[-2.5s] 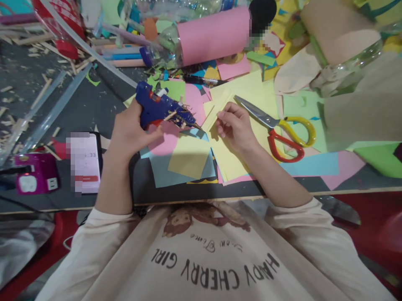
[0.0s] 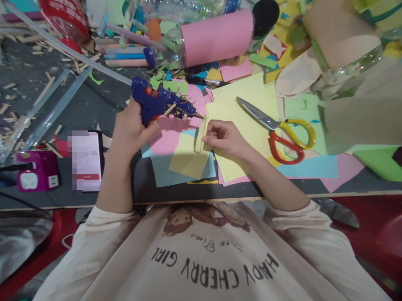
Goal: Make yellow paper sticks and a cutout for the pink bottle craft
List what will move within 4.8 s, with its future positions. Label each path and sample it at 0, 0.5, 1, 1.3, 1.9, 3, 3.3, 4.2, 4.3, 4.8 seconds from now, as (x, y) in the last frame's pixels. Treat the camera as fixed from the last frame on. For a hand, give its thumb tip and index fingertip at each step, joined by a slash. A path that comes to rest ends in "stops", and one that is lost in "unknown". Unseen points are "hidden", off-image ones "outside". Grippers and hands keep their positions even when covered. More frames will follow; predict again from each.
blue hot glue gun: (156, 100) (121, 79) (103, 88) (105, 93) stops
rolled yellow paper stick: (203, 133) (202, 137) (204, 132) (206, 126) (207, 122) (206, 122) (206, 124) (202, 128) stops
left hand: (156, 122)/(146, 98) (139, 112)/(117, 86) (123, 108)/(103, 95) (162, 96)/(167, 99) (185, 117)/(200, 112) (187, 115)/(200, 113) (199, 131)/(199, 120) (198, 131)/(189, 130) (200, 132)/(190, 130) (202, 133)/(195, 133)
right hand: (197, 143)/(208, 139) (197, 145)/(208, 142) (199, 138)/(210, 136) (206, 128)/(214, 131) (203, 125)/(214, 128) (200, 126)/(210, 128) (204, 127)/(211, 128) (202, 133)/(204, 131) stops

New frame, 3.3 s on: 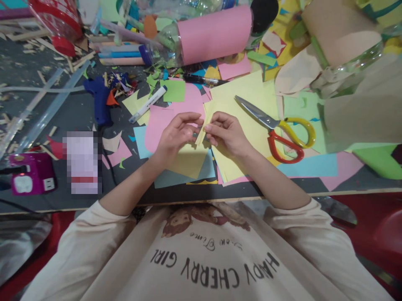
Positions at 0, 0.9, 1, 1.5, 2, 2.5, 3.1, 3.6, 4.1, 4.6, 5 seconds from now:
rolled yellow paper stick: (205, 124) (200, 128) (200, 128) (199, 130) (198, 129) (198, 130) (199, 131) (199, 132) (199, 133) (200, 130) (200, 130)
left hand: (197, 131)/(198, 120) (196, 131)/(187, 130) (198, 133)/(189, 130) (201, 134)/(193, 133) (202, 133)/(190, 133) (201, 135)/(190, 135) (202, 135)/(190, 136) (202, 137)/(190, 122) (201, 137)/(187, 118) (200, 134)/(193, 130) (200, 133)/(195, 130)
right hand: (202, 127)/(210, 128) (201, 133)/(203, 131) (200, 132)/(203, 132) (199, 135)/(200, 133) (197, 135)/(198, 132) (199, 134)/(199, 134) (198, 135)/(199, 133) (197, 136)/(199, 136) (197, 136)/(199, 136) (200, 133)/(200, 132) (201, 133)/(202, 133)

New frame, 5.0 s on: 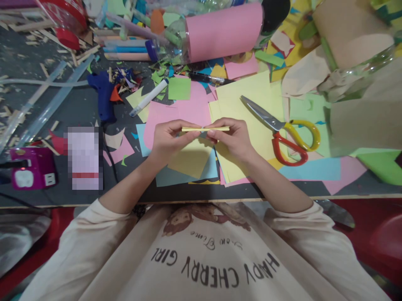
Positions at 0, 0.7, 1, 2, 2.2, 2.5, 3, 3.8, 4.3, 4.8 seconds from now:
rolled yellow paper stick: (205, 129) (204, 126) (203, 126) (204, 125) (205, 123) (205, 124) (203, 128) (203, 128) (205, 124) (189, 110)
left hand: (205, 133)/(200, 129) (203, 131)/(198, 128) (201, 128)/(196, 127) (200, 127)/(196, 127) (197, 124)/(197, 122) (198, 124)/(198, 124) (204, 132)/(206, 125) (203, 128)/(201, 127) (200, 124)/(193, 124) (181, 110)/(180, 109)
right hand: (206, 132)/(207, 132) (208, 131)/(206, 127) (209, 130)/(206, 125) (211, 126)/(206, 129) (213, 124)/(208, 126) (214, 124)/(210, 127) (210, 128)/(207, 131) (209, 128)/(205, 127) (213, 120)/(214, 125) (192, 150)/(200, 142)

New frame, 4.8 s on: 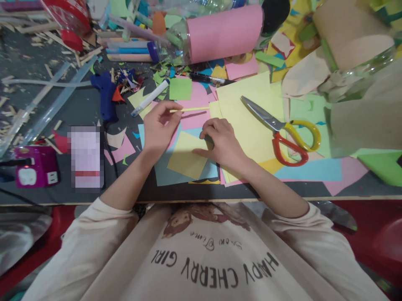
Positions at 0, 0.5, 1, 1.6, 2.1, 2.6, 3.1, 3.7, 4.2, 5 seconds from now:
rolled yellow paper stick: (190, 110) (182, 119) stops
small yellow paper square: (188, 156) (188, 156) (190, 150) (191, 150) (199, 137) (202, 142) (200, 147) (199, 144) (202, 146) (204, 146)
left hand: (182, 110)/(181, 109) (178, 114)/(178, 91) (181, 112)/(185, 103) (201, 132)/(198, 125) (193, 121)/(184, 120) (194, 123)/(197, 119) (195, 128)/(202, 128) (201, 130)/(201, 126) (202, 130)/(202, 129) (201, 130)/(204, 128)
right hand: (192, 150)/(201, 141) (195, 154)/(197, 143) (195, 150)/(192, 130) (200, 139)/(195, 122) (208, 127)/(210, 120) (212, 123)/(208, 120) (205, 128)/(202, 126) (204, 135)/(205, 130) (205, 132)/(206, 133) (207, 130)/(208, 131)

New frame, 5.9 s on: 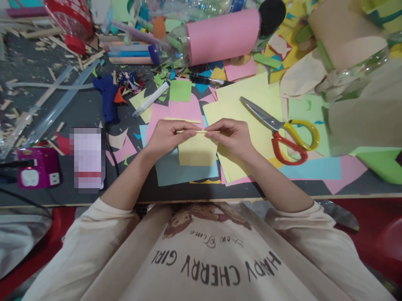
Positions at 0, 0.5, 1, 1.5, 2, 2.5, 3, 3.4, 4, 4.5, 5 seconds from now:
left hand: (199, 131)/(200, 130) (193, 126)/(196, 125) (201, 132)/(201, 131) (194, 126)/(197, 125) (197, 131)/(200, 130) (198, 130)/(201, 125) (197, 130)/(200, 124) (202, 133)/(204, 132) (201, 131)/(200, 134) (200, 128)/(201, 130) (196, 123)/(200, 124)
right hand: (202, 134)/(203, 134) (209, 125)/(211, 126) (201, 133)/(202, 136) (205, 128)/(206, 132) (202, 131)/(202, 132) (206, 129)/(205, 129) (205, 130)/(206, 129) (200, 132)/(202, 135) (201, 133)/(206, 138) (204, 130)/(205, 132) (210, 123)/(210, 125)

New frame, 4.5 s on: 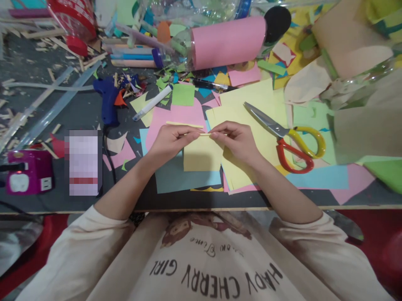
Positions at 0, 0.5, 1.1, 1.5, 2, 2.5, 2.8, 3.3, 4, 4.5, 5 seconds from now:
left hand: (204, 133)/(205, 135) (200, 128)/(203, 129) (201, 135)/(206, 134) (200, 136)/(205, 134) (201, 135)/(205, 135) (203, 137)/(206, 136) (204, 137)/(205, 139) (203, 137)/(205, 137) (194, 123)/(197, 123) (196, 125)/(196, 125) (204, 133)/(205, 133)
right hand: (208, 135)/(209, 137) (215, 128)/(214, 131) (207, 135)/(208, 142) (205, 136)/(207, 139) (206, 137)/(209, 140) (204, 137)/(207, 144) (203, 139)/(205, 145) (204, 140)/(206, 141) (214, 126)/(217, 130) (216, 125)/(215, 127) (208, 135)/(208, 135)

